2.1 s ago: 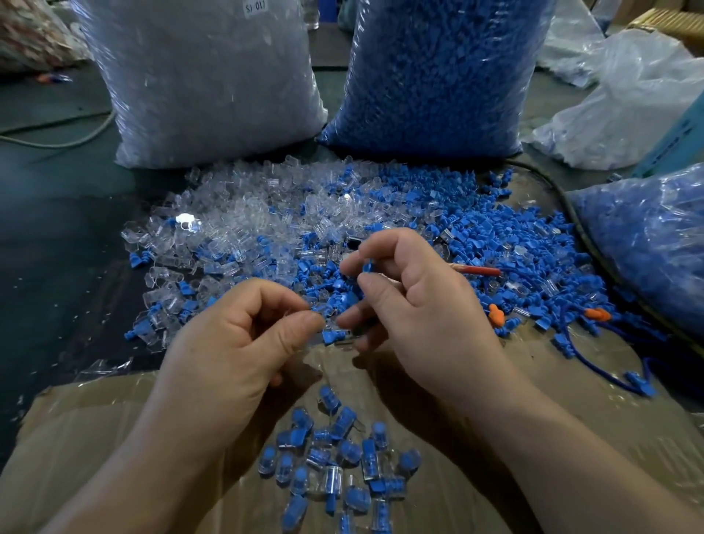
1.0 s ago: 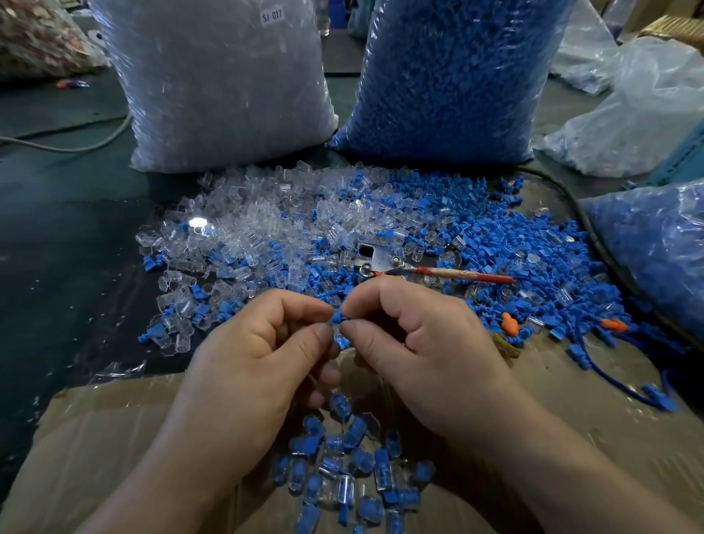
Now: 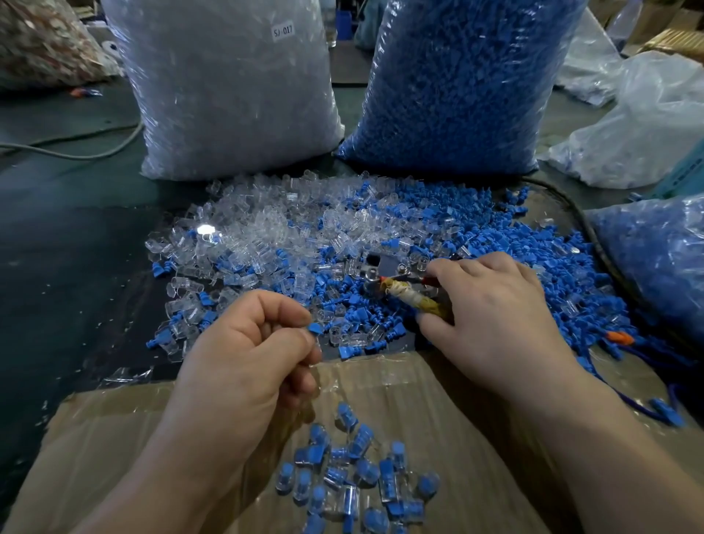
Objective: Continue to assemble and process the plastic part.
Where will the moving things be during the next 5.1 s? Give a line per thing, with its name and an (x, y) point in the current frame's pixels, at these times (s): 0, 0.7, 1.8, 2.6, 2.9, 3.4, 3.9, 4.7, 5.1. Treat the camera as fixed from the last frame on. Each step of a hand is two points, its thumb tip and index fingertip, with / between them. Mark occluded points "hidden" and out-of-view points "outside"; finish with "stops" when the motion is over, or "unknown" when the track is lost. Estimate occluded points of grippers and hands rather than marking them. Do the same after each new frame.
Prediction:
metal pliers with red and taped handles: (411, 291) (375, 327) (399, 296) (419, 295) stops
blue and clear plastic connector: (315, 328) (300, 307) (322, 332) (341, 342) (341, 362) (361, 418) stops
blue and clear plastic connector: hidden hidden hidden hidden hidden hidden hidden (357, 315) (333, 329)
left hand: (301, 338)/(311, 327) (287, 320)/(296, 303) (311, 336)/(325, 319) (340, 322)/(333, 352) (334, 364)/(338, 355) (368, 411)/(356, 392) (321, 341)/(319, 325) (315, 329)/(315, 307) (329, 333)/(330, 325)
right hand: (413, 309)/(423, 266) (382, 358)/(364, 297) (387, 311)/(404, 266) (340, 346)/(367, 377) (361, 364)/(388, 404) (320, 355)/(354, 314) (344, 331)/(350, 332) (360, 308)/(345, 304) (343, 332)/(330, 331)

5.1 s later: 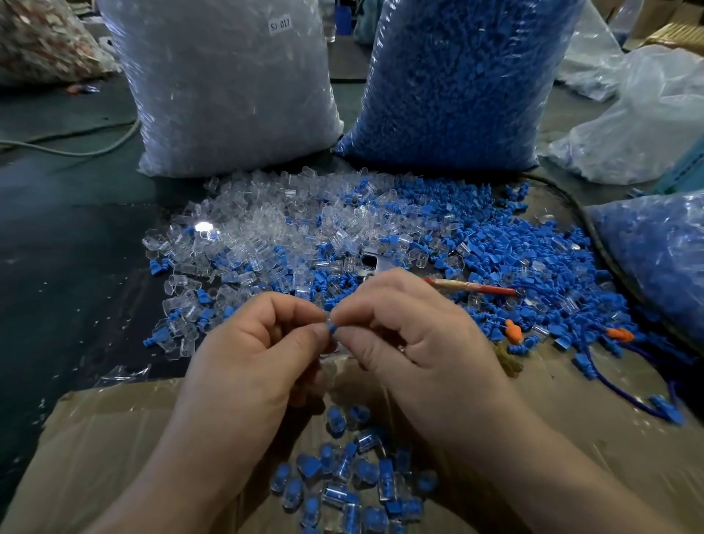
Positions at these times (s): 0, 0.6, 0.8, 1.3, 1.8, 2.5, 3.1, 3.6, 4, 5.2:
metal pliers with red and taped handles: (424, 282) (424, 282) (408, 295) (369, 329) (379, 332) (387, 300) (400, 293) stops
blue and clear plastic connector: (331, 327) (318, 328) (316, 323) (297, 316) (305, 313) (330, 335) (336, 326) (340, 367) (358, 413) (358, 413)
left hand: (327, 331)/(328, 323) (316, 343)/(312, 329) (313, 348)/(308, 327) (288, 323)/(295, 314) (295, 328)/(301, 309) (319, 336)/(329, 322) (316, 324)/(330, 321) (333, 364)/(334, 357) (352, 411)/(336, 404) (313, 322)/(316, 308)
right hand: (341, 330)/(328, 329) (389, 317)/(396, 241) (406, 320)/(425, 264) (390, 361)/(370, 298) (390, 363)/(363, 296) (377, 317)/(392, 270) (354, 332)/(353, 333) (358, 358)/(394, 399) (319, 364)/(370, 324) (353, 305)/(352, 304)

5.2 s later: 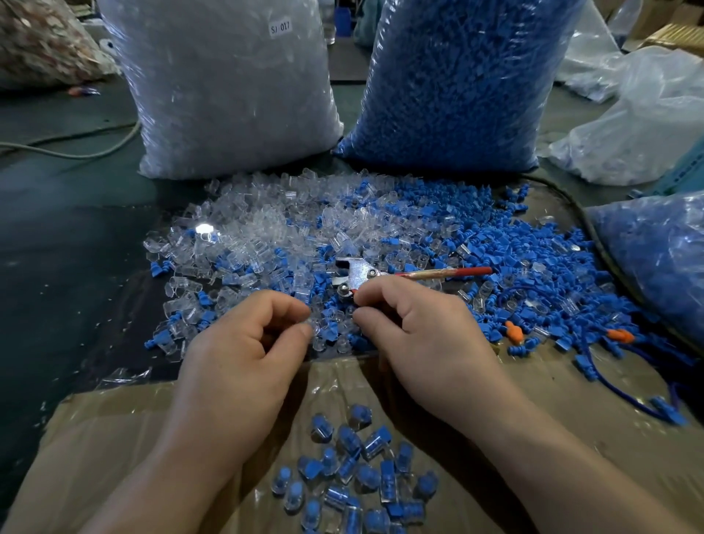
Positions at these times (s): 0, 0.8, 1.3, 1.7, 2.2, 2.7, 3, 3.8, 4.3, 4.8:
metal pliers with red and taped handles: (385, 276) (385, 276) (385, 276) (391, 259) (362, 328) (365, 332) (362, 331) (377, 292) stops
blue and clear plastic connector: (309, 324) (340, 332) (323, 329) (301, 314) (287, 314) (291, 314) (287, 313) (341, 332) (354, 350) (359, 417)
left hand: (313, 325)/(316, 311) (341, 348)/(347, 323) (318, 342)/(319, 328) (300, 333)/(301, 312) (281, 324)/(288, 308) (283, 324)/(290, 306) (282, 322)/(287, 306) (339, 323)/(344, 316) (354, 359)/(352, 350) (348, 412)/(346, 407)
right hand: (353, 307)/(353, 307) (350, 330)/(337, 332) (388, 321)/(406, 241) (399, 286)/(410, 242) (385, 354)/(370, 295) (373, 367)/(357, 299) (366, 363)/(363, 324) (347, 328)/(353, 340) (360, 346)/(371, 389) (323, 353)/(354, 309)

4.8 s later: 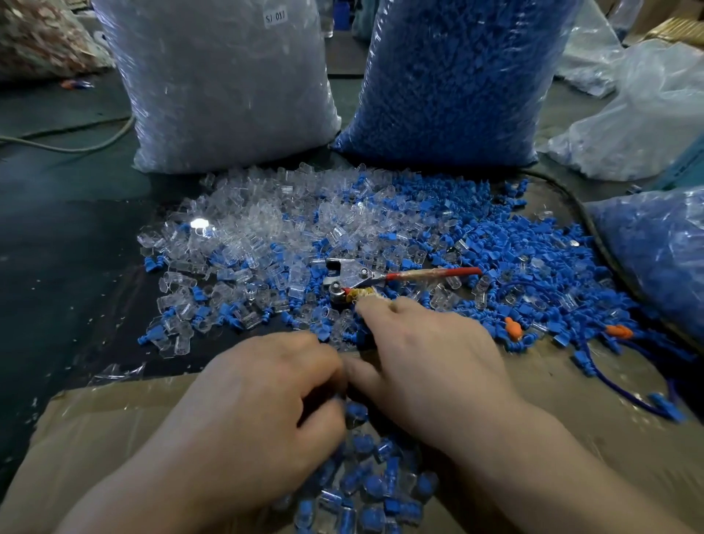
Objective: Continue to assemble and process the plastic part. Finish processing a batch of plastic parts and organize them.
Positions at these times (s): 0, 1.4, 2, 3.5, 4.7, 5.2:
metal pliers with red and taped handles: (383, 282) (383, 282) (383, 282) (383, 282) (377, 294) (387, 237)
blue and clear plastic connector: hidden (293, 324) (281, 329) (322, 328) (317, 326) (290, 302)
left hand: (343, 408)/(341, 403) (310, 336)/(297, 309) (327, 341)/(295, 322) (326, 336)/(331, 322) (319, 342)/(314, 321) (291, 326)/(288, 304)
right hand: (319, 349)/(351, 305) (365, 298)/(354, 293) (355, 307)/(351, 281) (334, 321)/(325, 324) (383, 314)/(403, 243) (400, 289)/(400, 245)

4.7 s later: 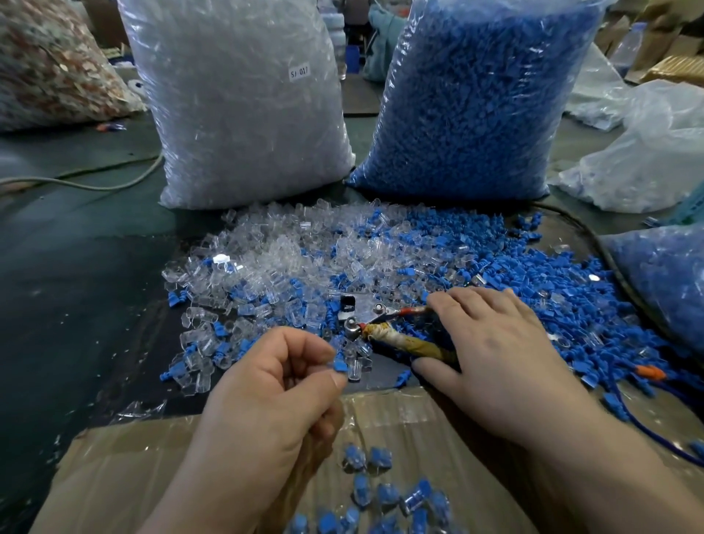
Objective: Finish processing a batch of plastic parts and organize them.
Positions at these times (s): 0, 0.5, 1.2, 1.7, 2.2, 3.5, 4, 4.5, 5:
metal pliers with red and taped handles: (398, 330) (411, 277) (386, 360) (390, 363) (396, 331) (395, 317) stops
blue and clear plastic connector: (340, 364) (316, 342) (312, 348) (314, 348) (334, 370) (370, 388) (369, 400) (358, 422) (348, 442)
left hand: (341, 380)/(338, 360) (316, 366)/(314, 343) (309, 364)/(312, 341) (305, 363)/(308, 342) (323, 376)/(335, 359) (368, 383)/(367, 394) (373, 399)/(370, 407) (363, 462)/(349, 453) (345, 378)/(344, 350)
right hand: (405, 351)/(422, 278) (425, 329)/(422, 284) (408, 404)/(382, 313) (400, 398)/(380, 328) (403, 363)/(418, 301) (373, 388)/(387, 425) (375, 401)/(400, 443) (339, 387)/(364, 337) (356, 361)/(369, 355)

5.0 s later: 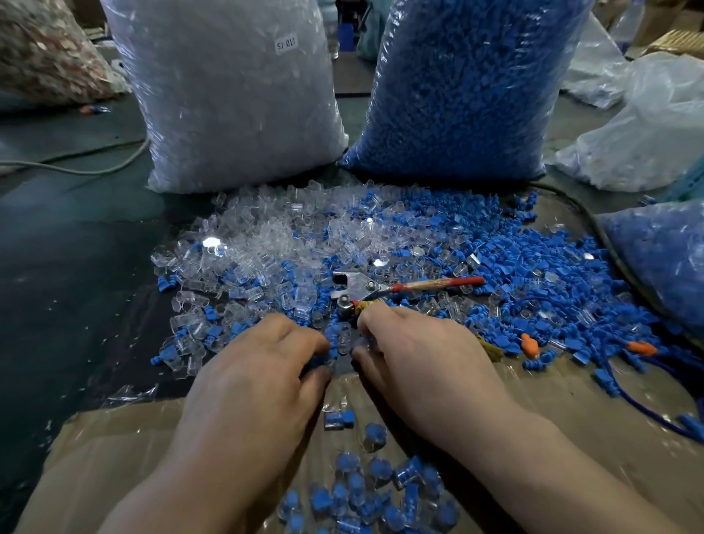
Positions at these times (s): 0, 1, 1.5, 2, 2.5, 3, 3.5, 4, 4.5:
metal pliers with red and taped handles: (387, 294) (387, 294) (402, 306) (397, 289) stops
left hand: (338, 359)/(337, 332) (312, 339)/(320, 340) (313, 345)/(324, 341) (323, 353)/(332, 342) (326, 350)/(331, 350) (328, 352)/(338, 353) (330, 352)/(341, 355) (354, 340)/(344, 354) (331, 365)/(332, 332)
right hand: (349, 342)/(362, 336) (366, 339)/(364, 326) (414, 298)/(439, 298) (390, 344)/(380, 336) (385, 316)/(369, 298) (362, 343)/(350, 337) (350, 346)/(338, 338) (352, 349)/(332, 330) (395, 323)/(404, 243)

